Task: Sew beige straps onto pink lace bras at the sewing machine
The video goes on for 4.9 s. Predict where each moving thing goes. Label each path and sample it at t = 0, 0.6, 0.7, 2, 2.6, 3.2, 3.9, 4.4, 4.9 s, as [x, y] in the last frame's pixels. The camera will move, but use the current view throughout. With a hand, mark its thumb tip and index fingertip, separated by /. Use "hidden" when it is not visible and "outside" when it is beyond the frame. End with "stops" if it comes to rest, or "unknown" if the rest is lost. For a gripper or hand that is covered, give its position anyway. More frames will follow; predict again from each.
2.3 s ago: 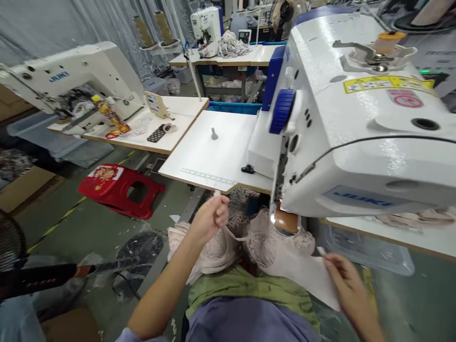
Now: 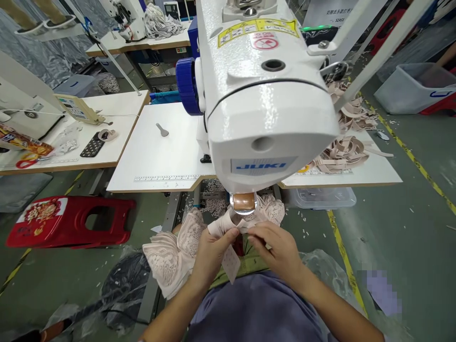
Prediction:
pink lace bra: [232, 228] [235, 230] [236, 230] [243, 227] [244, 225] [240, 231] [232, 208] [230, 210] [236, 210]
left hand: [239, 227]/[240, 228] [248, 238]/[250, 233] [249, 239]/[251, 237] [254, 236]/[254, 243] [256, 232]/[250, 235] [214, 234]/[230, 217] [236, 225]/[244, 208] [240, 222]/[246, 203] unknown
right hand: [252, 234]/[245, 235] [252, 235]/[249, 238] [253, 236]/[251, 241] [263, 236]/[263, 237] [256, 231]/[258, 237] [261, 231]/[255, 229] [250, 203]/[256, 207] [254, 200]/[248, 203] [257, 198]/[249, 201]

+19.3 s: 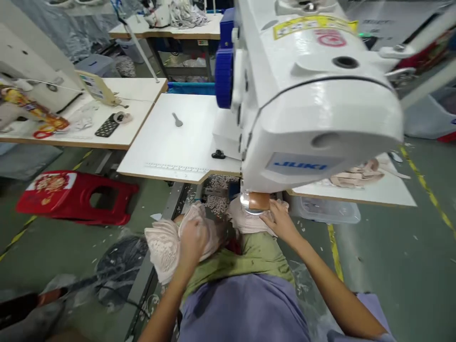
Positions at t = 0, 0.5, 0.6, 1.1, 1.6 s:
pink lace bra: [253, 219] [306, 218] stops
pink lace bra: hidden hidden hidden [280, 253] [272, 246]
right hand: [259, 213]/[257, 204] [241, 234]/[236, 224] [242, 254]/[243, 247] [308, 145]/[304, 149] [300, 139]/[304, 133]

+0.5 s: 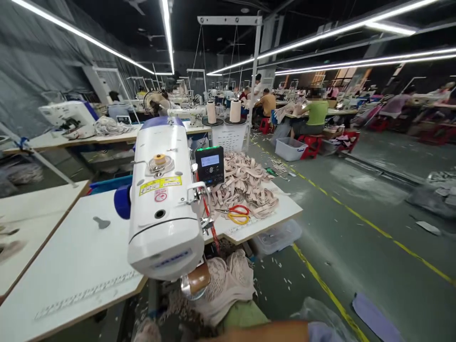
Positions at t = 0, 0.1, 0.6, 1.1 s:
pink lace bra: hidden hidden [248, 331] [234, 329]
right hand: outside/[184, 334] outside [222, 206]/[223, 208] [216, 203]/[218, 197]

